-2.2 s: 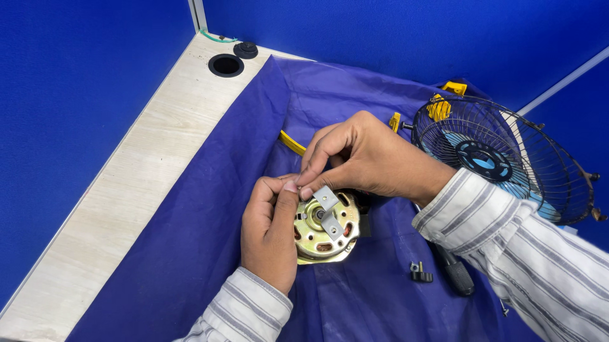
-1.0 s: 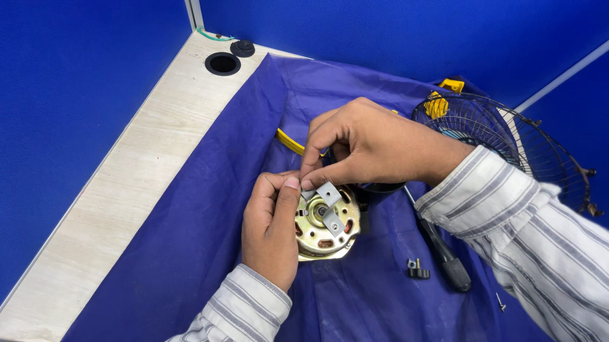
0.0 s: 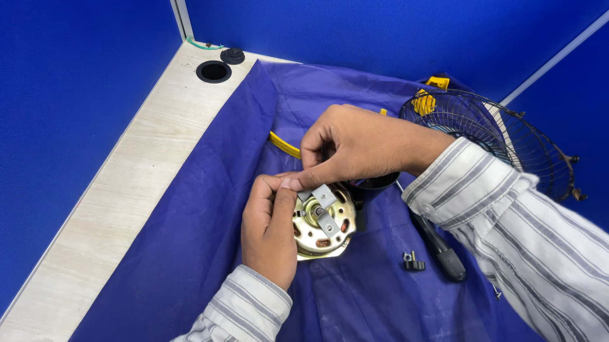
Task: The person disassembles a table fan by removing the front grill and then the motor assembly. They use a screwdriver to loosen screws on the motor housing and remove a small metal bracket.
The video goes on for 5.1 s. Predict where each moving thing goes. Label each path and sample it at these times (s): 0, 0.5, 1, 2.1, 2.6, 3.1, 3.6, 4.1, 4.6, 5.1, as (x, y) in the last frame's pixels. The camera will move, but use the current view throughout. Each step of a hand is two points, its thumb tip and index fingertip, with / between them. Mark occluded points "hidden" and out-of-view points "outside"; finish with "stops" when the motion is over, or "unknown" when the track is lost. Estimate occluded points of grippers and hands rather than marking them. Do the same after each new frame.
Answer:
black-handled screwdriver: (432, 237) (432, 237) (432, 237) (432, 237) (432, 237) (417, 216) (512, 138) (464, 44) (422, 84) (424, 76)
right hand: (295, 187)/(320, 187) (313, 187)/(300, 182) (308, 189)/(304, 184) (300, 173)/(318, 172) (410, 188)/(413, 190) (421, 254)/(408, 207) (504, 114)/(521, 80) outside/(516, 1) (449, 1)/outside outside

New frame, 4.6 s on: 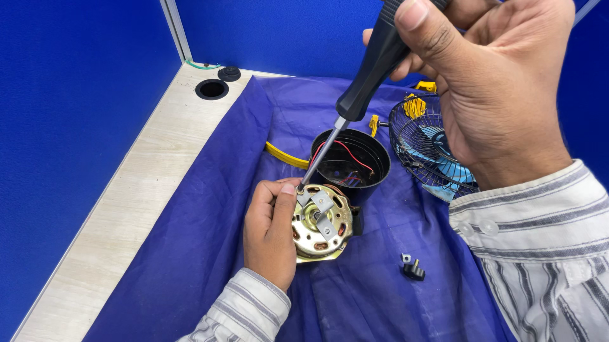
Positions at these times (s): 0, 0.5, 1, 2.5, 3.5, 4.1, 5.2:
black-handled screwdriver: (366, 81) (370, 75) (367, 82) (341, 81) (330, 82) (346, 78) (348, 80)
right hand: (416, 12)/(426, 4) (416, 8)/(424, 2) (407, 12)/(418, 1) outside outside/(396, 38) outside/(414, 7) outside/(403, 20)

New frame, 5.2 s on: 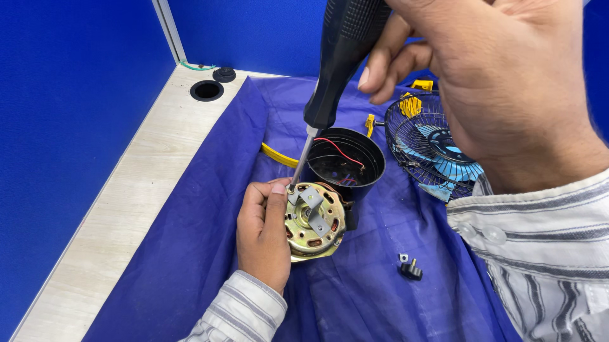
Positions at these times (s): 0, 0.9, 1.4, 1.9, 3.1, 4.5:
right hand: outside/(394, 23) outside (385, 8)/(391, 25) outside/(386, 2) outside outside/(379, 60)

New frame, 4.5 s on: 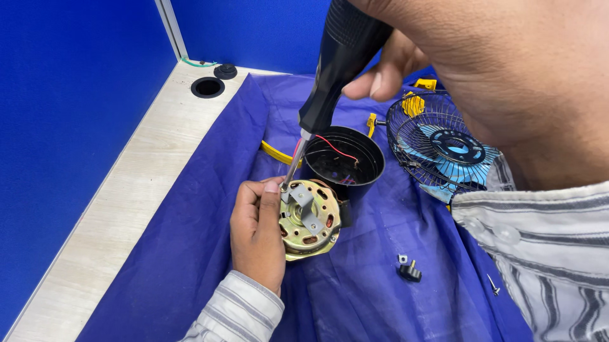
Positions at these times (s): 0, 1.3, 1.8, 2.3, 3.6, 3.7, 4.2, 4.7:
black-handled screwdriver: (329, 85) (360, 84) (338, 91) (338, 91) (327, 95) (326, 98) (349, 88) (347, 73)
small silver bracket screw: (284, 189) (299, 188) (288, 186) (289, 185) (294, 185) (293, 185) (296, 183) (295, 170)
left hand: (270, 185)/(282, 193) (285, 183)/(296, 190) (273, 181)/(286, 188) (272, 181)/(285, 188) (279, 182)/(292, 188) (279, 181)/(290, 188) (279, 182)/(292, 186) (283, 181)/(296, 188)
right hand: outside/(381, 58) outside/(396, 38) (423, 14)/(390, 56) (390, 14)/(368, 25) outside/(288, 15) outside/(329, 17) outside outside

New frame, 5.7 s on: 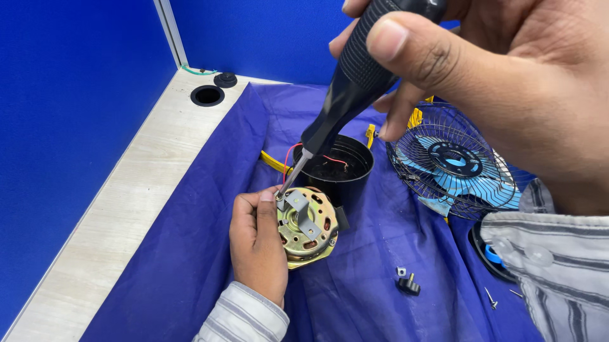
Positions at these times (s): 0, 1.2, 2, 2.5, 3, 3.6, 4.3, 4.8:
brass-colored fan motor with metal bracket: (304, 226) (318, 234) (310, 232) (309, 232) (319, 233) (312, 227) (305, 229) (313, 233)
black-handled screwdriver: (344, 105) (348, 108) (354, 113) (358, 107) (354, 102) (353, 112) (341, 118) (329, 111)
small silver bracket screw: (280, 197) (297, 205) (284, 205) (281, 203) (293, 205) (286, 201) (276, 203) (287, 205)
left hand: (265, 194)/(281, 199) (288, 198)/(298, 205) (274, 196)/(287, 203) (274, 199)/(287, 204) (289, 198)/(298, 202) (278, 194)/(300, 188) (269, 197)/(291, 187) (280, 197)/(299, 191)
right hand: (379, 26)/(367, 8) outside/(349, 49) (357, 51)/(361, 55) (362, 10)/(360, 39) outside/(293, 51) (400, 17)/(391, 58) (401, 32)/(406, 81) (426, 39)/(408, 92)

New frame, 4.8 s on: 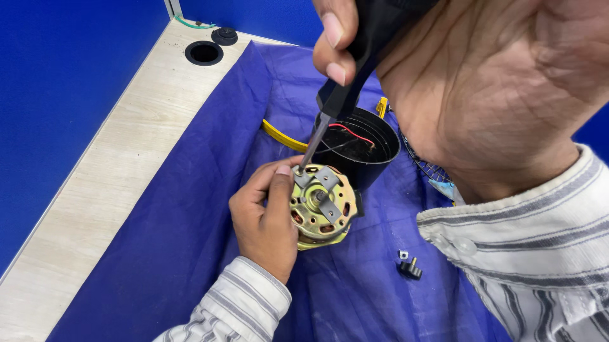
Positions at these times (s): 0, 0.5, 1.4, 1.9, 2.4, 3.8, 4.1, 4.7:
brass-colored fan motor with metal bracket: (319, 205) (332, 216) (322, 204) (322, 205) (323, 204) (320, 206) (316, 200) (328, 209)
black-handled screwdriver: (354, 66) (385, 83) (365, 82) (363, 68) (360, 79) (394, 95) (396, 89) (372, 58)
small silver bracket screw: (299, 171) (320, 182) (297, 170) (297, 172) (303, 170) (298, 171) (288, 168) (308, 173)
left hand: (285, 166)/(305, 161) (304, 176)/(321, 171) (286, 165)/(306, 159) (287, 165)/(306, 160) (286, 165)/(306, 158) (289, 167)/(304, 162) (282, 166)/(298, 155) (302, 169)/(315, 163)
right hand: outside/(450, 47) outside/(447, 56) (568, 31)/(439, 87) outside/(441, 67) outside/(422, 38) outside/(461, 72) outside/(467, 60) outside

